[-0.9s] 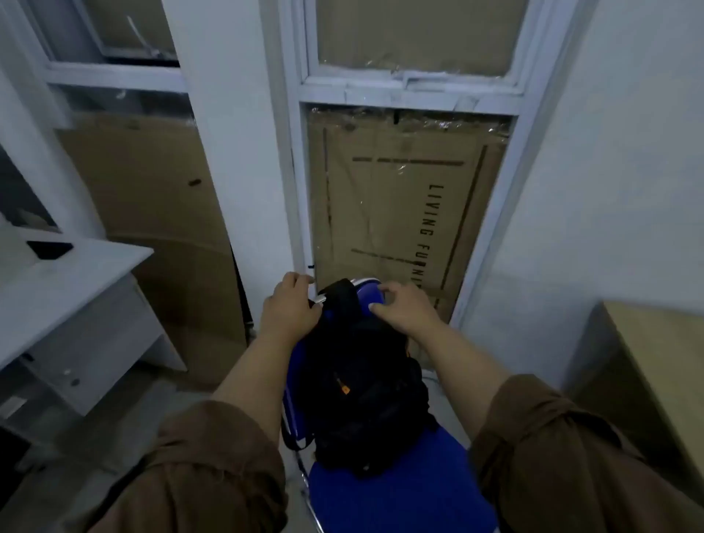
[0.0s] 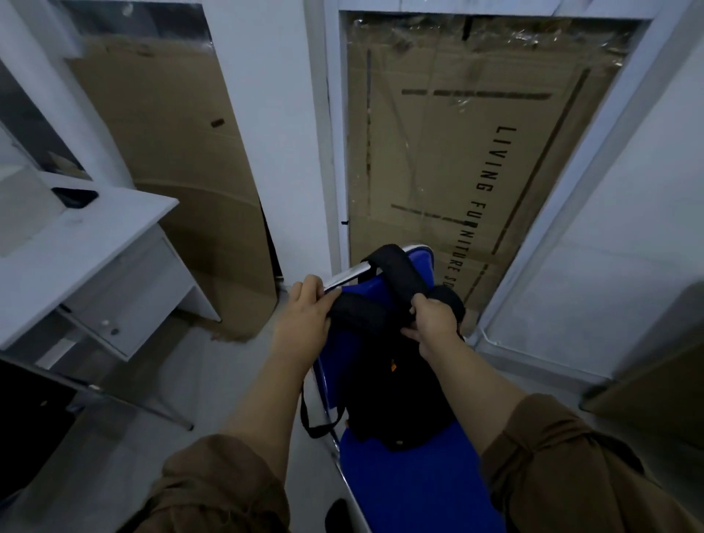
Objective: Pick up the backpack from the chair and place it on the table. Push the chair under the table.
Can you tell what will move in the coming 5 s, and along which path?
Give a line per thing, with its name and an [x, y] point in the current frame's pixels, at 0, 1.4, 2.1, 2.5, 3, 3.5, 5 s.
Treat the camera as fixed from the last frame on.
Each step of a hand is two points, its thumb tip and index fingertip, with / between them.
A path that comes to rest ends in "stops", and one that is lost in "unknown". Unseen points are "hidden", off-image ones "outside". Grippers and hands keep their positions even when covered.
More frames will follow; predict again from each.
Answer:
black backpack: [396, 368] [434, 379] [469, 440] [543, 524] outside hidden hidden
left hand: [324, 316]/[334, 292] [424, 348]/[421, 355] [491, 361]/[487, 357] [555, 353]/[549, 334] outside unknown
right hand: [412, 303]/[409, 308] [449, 285]/[447, 292] [531, 373]/[530, 363] [654, 391]/[645, 385] outside unknown

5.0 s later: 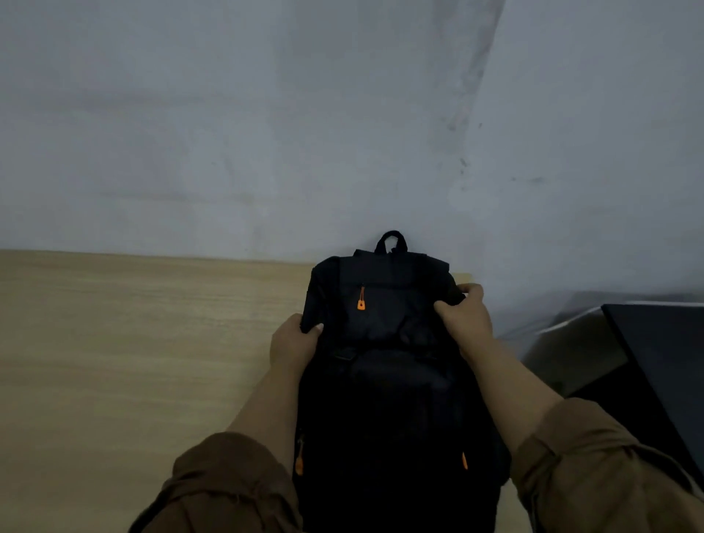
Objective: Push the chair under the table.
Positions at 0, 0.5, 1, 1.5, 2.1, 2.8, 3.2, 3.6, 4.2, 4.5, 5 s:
black backpack: [394, 396] [388, 391] [393, 379] stops
left hand: [320, 326]/[315, 329] [326, 326]/[317, 321] [261, 451]/[276, 439] outside unknown
right hand: [437, 306]/[455, 293] [433, 309]/[443, 288] [347, 419]/[325, 423] outside unknown

